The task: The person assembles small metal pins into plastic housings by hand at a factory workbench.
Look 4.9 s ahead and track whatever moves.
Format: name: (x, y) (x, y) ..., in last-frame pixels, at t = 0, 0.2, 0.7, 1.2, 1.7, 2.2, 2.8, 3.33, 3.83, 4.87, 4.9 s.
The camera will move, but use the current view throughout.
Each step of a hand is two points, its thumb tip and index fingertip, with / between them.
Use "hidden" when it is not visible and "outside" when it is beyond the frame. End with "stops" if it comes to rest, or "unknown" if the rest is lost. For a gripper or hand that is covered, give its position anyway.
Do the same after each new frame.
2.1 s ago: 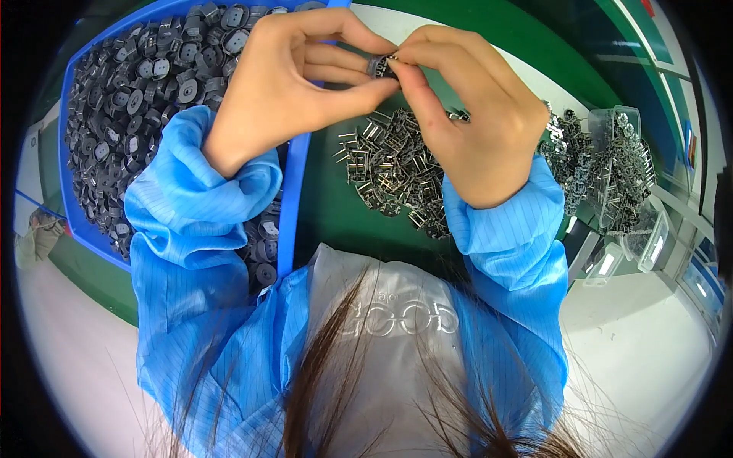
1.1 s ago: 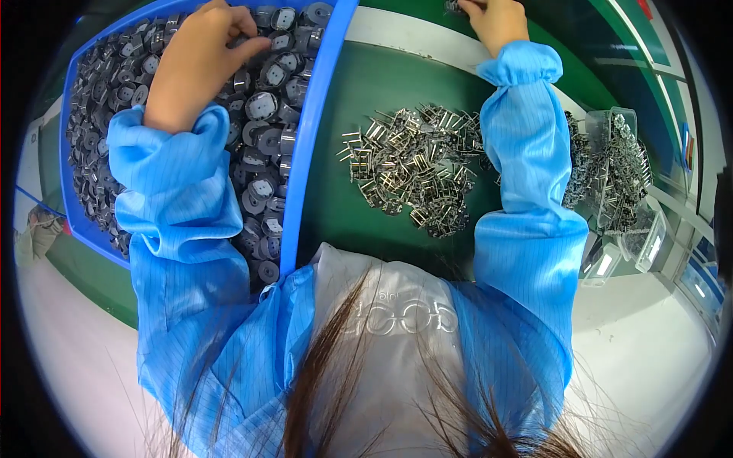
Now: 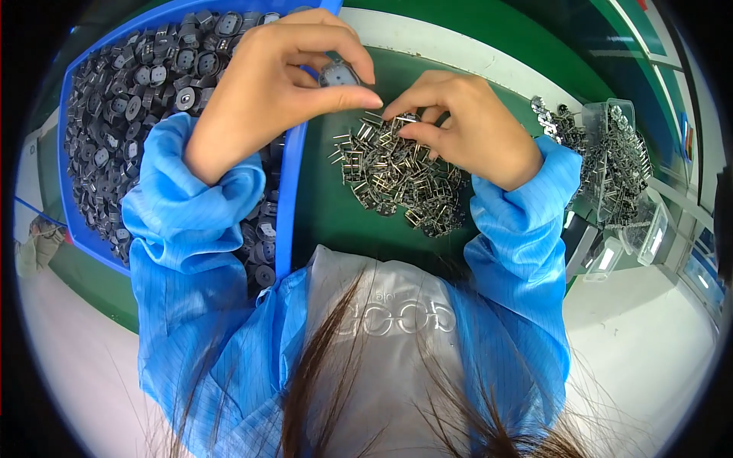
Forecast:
gray round plastic housing: (339, 77) (352, 64) (360, 78) (368, 68) (361, 71) (364, 58) (366, 45) (414, 2) (414, 2) hidden hidden
black plate with metal pins: (407, 120) (416, 123) (423, 123) (393, 75) (369, 72) (366, 62) (369, 52) outside outside hidden hidden
gray round plastic housing: hidden hidden hidden hidden hidden hidden hidden hidden (288, 29) (355, 58) (363, 60)
black plate with metal pins: hidden hidden hidden hidden hidden hidden hidden hidden (378, 106) (388, 66) (390, 68)
left hand: (348, 103)/(356, 76) (360, 94)/(379, 58) (362, 97)/(369, 62) (357, 97)/(364, 45) (362, 94)/(362, 57) (343, 78)/(354, 50) (359, 58)/outside (248, 61)/(250, 39) (274, 47)/(270, 39) (364, 88)/(374, 41) (366, 88)/(376, 41)
right hand: (404, 139)/(389, 106) (414, 136)/(390, 99) (440, 115)/(414, 92) (399, 73)/(384, 42) (379, 58)/(386, 49) (376, 63)/(369, 40) (377, 37)/(367, 15) (398, 46)/(409, 42) (395, 112)/(375, 100) (385, 64)/(392, 44) (391, 62)/(396, 42)

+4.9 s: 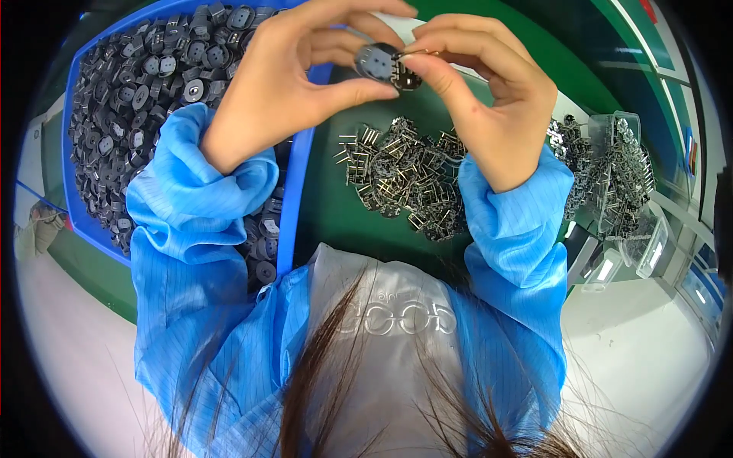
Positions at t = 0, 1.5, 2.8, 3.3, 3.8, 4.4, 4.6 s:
gray round plastic housing: (377, 62) (429, 16) (391, 6) (391, 6) hidden hidden hidden
black plate with metal pins: (404, 72) (432, 14) (390, 4) (390, 4) hidden hidden hidden
gray round plastic housing: hidden hidden (360, 56) (365, 97) (389, 61) (392, 75) (387, 74)
black plate with metal pins: hidden hidden (411, 73) (373, 103) (406, 77) (410, 78) (398, 75)
left hand: (378, 91)/(391, 43) (318, 36)/outside (350, 73)/(375, 36) (383, 113)/(373, 63) (358, 80)/(368, 32) (374, 95)/(385, 53) (381, 91)/(387, 53)
right hand: (405, 67)/(411, 46) (439, 9)/outside (401, 87)/(387, 58) (371, 91)/(368, 74) (403, 67)/(407, 50) stops

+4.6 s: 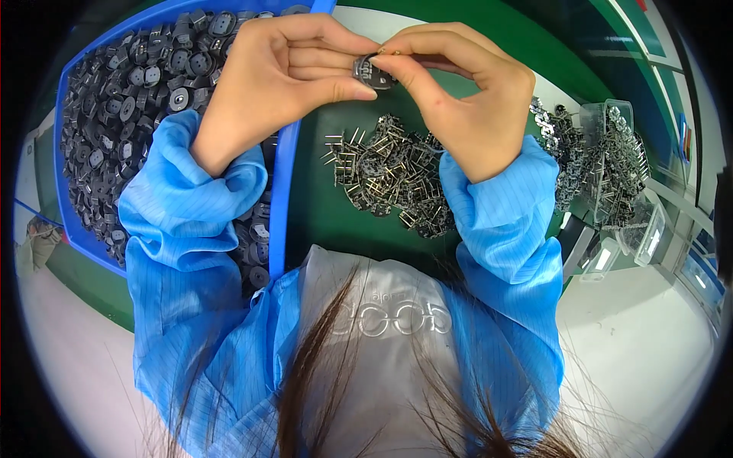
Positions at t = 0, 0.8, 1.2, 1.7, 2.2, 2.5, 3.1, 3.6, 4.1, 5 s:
gray round plastic housing: (368, 71) (352, 44) (433, 7) outside outside outside hidden hidden hidden hidden
black plate with metal pins: (377, 72) (356, 48) (433, 6) outside outside outside hidden hidden hidden hidden
gray round plastic housing: hidden hidden hidden hidden hidden hidden (252, 96) (252, 33) (366, 59) (373, 75)
black plate with metal pins: hidden hidden hidden hidden (396, 131) (379, 106) (387, 111) (391, 110) (397, 57) (378, 79)
left hand: (365, 89)/(369, 50) (361, 57)/outside (252, 72)/(260, 54) (231, 81)/(233, 62) (214, 58)/(209, 51) (230, 80)/(237, 68) (244, 99)/(249, 80) (269, 46)/(261, 26) (378, 83)/(393, 39) (375, 98)/(375, 55)
right hand: (382, 60)/(390, 47) (376, 34)/(368, 11) (442, 5)/outside (374, 131)/(380, 119) (405, 133)/(395, 118) (396, 123)/(398, 110) (391, 123)/(394, 112) (398, 114)/(399, 106) (391, 93)/(398, 70) (389, 69)/(397, 52)

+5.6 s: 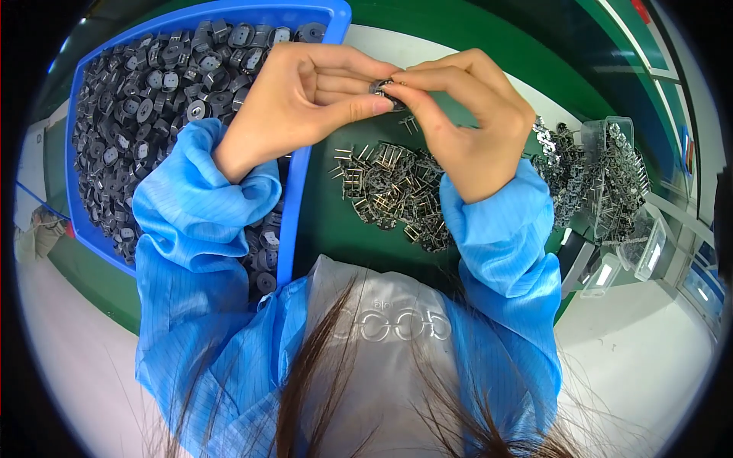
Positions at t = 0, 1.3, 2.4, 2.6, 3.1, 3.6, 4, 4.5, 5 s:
gray round plastic housing: (384, 92) (429, 28) (429, 28) (429, 28) hidden hidden hidden hidden hidden
black plate with metal pins: (391, 95) (429, 25) (429, 25) (429, 25) hidden hidden hidden hidden hidden
gray round plastic housing: hidden hidden (358, 85) (364, 96) (366, 94) (371, 85) (365, 78) (430, 28) (441, 30)
black plate with metal pins: hidden (364, 110) (386, 92) (376, 99) (373, 95) (380, 89) (371, 90) (429, 27) hidden
left hand: (382, 108)/(391, 77) (264, 82)/(261, 55) (363, 108)/(383, 50) (380, 118)/(383, 65) (365, 116)/(364, 82) (374, 106)/(376, 71) (358, 98)/(367, 70) (297, 60)/(302, 31) (263, 103)/(266, 76)
right hand: (400, 89)/(406, 81) (388, 74)/(384, 41) (389, 85)/(389, 62) (383, 86)/(387, 69) (382, 89)/(387, 75) (385, 82)/(392, 72) (374, 89)/(368, 54) (435, 29)/(429, 13) (413, 123)/(398, 109)

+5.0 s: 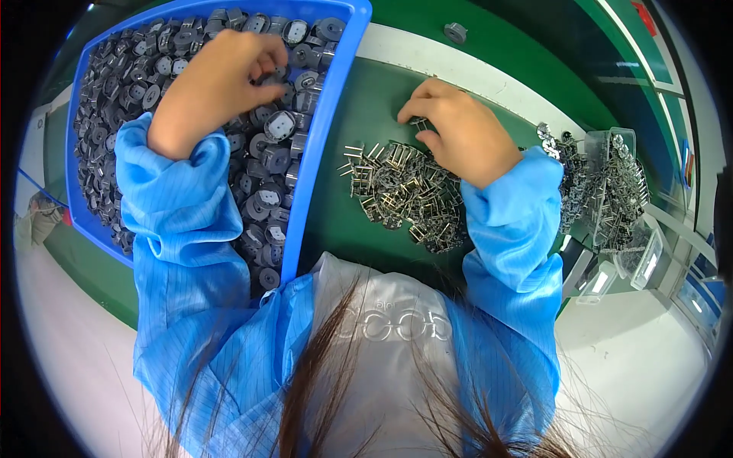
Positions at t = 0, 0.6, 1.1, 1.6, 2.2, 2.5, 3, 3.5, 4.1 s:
gray round plastic housing: (271, 80) (381, 81) (383, 88) (400, 86) (394, 94) (393, 80) (397, 53) (444, 27) (444, 27)
black plate with metal pins: (418, 121) (422, 95) (427, 97) (426, 98) (404, 96) (397, 87) (399, 55) (444, 25) (444, 25)
left hand: (273, 95)/(278, 69) (392, 105)/(393, 60) (387, 114)/(404, 74) (399, 103)/(414, 58) (394, 116)/(398, 80) (383, 100)/(389, 69) (382, 68)/outside (282, 68)/(291, 41) (296, 64)/(312, 38)
right hand: (423, 124)/(409, 109) (422, 92)/(416, 69) (429, 86)/(439, 75) (427, 83)/(434, 73) (417, 88)/(424, 78) (404, 84)/(406, 56) (424, 40)/(413, 19) (422, 105)/(418, 88) (408, 110)/(392, 101)

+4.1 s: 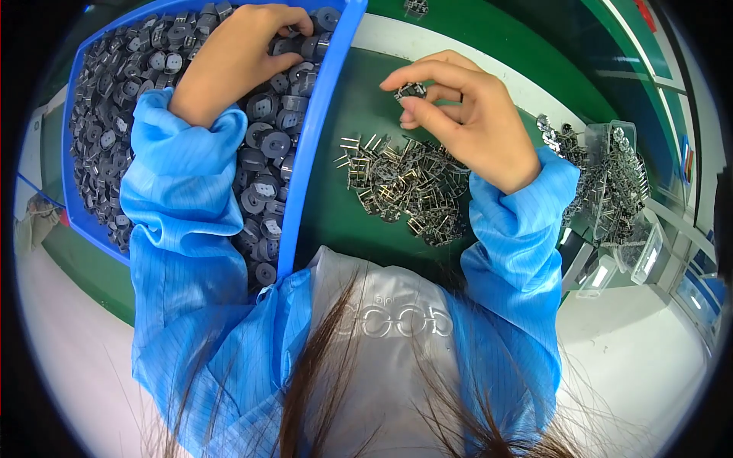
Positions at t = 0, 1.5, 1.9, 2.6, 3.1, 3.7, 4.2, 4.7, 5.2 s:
gray round plastic housing: (289, 46) (389, 83) (382, 75) (440, 10) (442, 14) (442, 14) hidden hidden hidden
black plate with metal pins: (410, 93) (401, 87) (388, 78) (439, 9) (442, 12) (442, 12) hidden hidden hidden
gray round plastic housing: hidden hidden hidden hidden (278, 63) (362, 83) (405, 73) (389, 79) (387, 76)
black plate with metal pins: hidden hidden hidden hidden hidden (417, 96) (415, 78) (399, 82) (394, 80)
left hand: (291, 56)/(307, 30) (379, 99)/(398, 64) (376, 92)/(392, 57) (305, 31)/outside (270, 66)/(281, 37) (370, 105)/(373, 62) (395, 100)/(383, 76) (373, 97)/(380, 58) (379, 90)/(382, 61)
right hand: (404, 100)/(387, 91) (412, 78)/(416, 64) (399, 72)/(398, 46) (447, 10)/outside (417, 133)/(415, 118) (414, 108)/(397, 86) (416, 69)/(422, 52) (413, 72)/(418, 57) (415, 76)/(402, 51)

